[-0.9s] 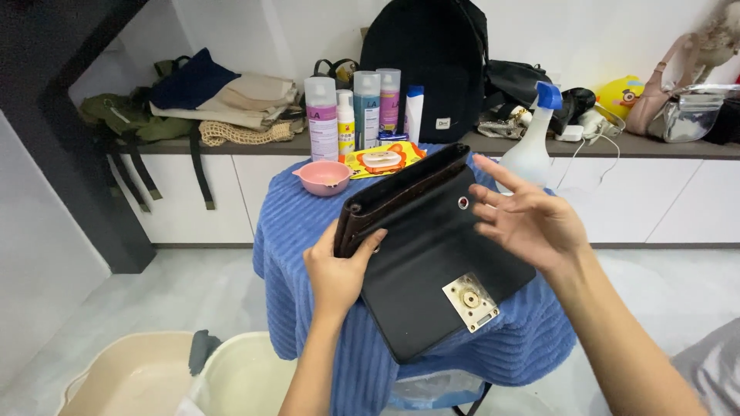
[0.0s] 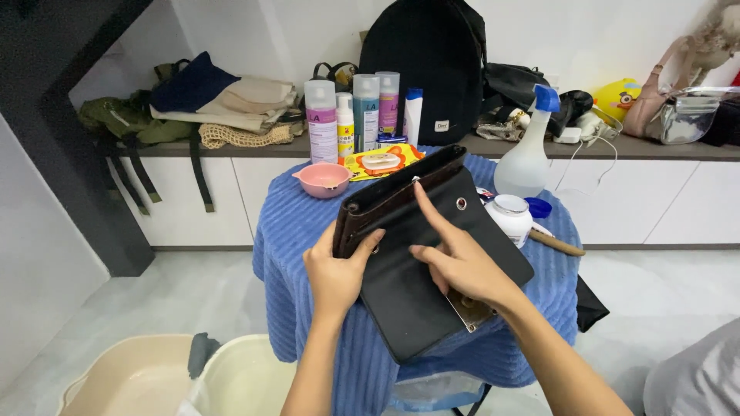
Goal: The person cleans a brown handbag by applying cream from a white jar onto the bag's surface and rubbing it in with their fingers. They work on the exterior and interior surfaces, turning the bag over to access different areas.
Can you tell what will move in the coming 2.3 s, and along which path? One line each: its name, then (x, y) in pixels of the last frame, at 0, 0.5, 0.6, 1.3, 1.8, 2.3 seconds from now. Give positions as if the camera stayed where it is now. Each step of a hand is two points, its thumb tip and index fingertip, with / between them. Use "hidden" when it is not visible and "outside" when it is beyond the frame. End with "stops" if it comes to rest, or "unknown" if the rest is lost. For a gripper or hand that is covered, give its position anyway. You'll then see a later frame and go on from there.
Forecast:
right hand: (418, 255)/(413, 184) (435, 234)/(430, 172) (433, 237)/(428, 169) (448, 234)/(441, 164) (419, 259)/(403, 188) (416, 258)/(405, 184)

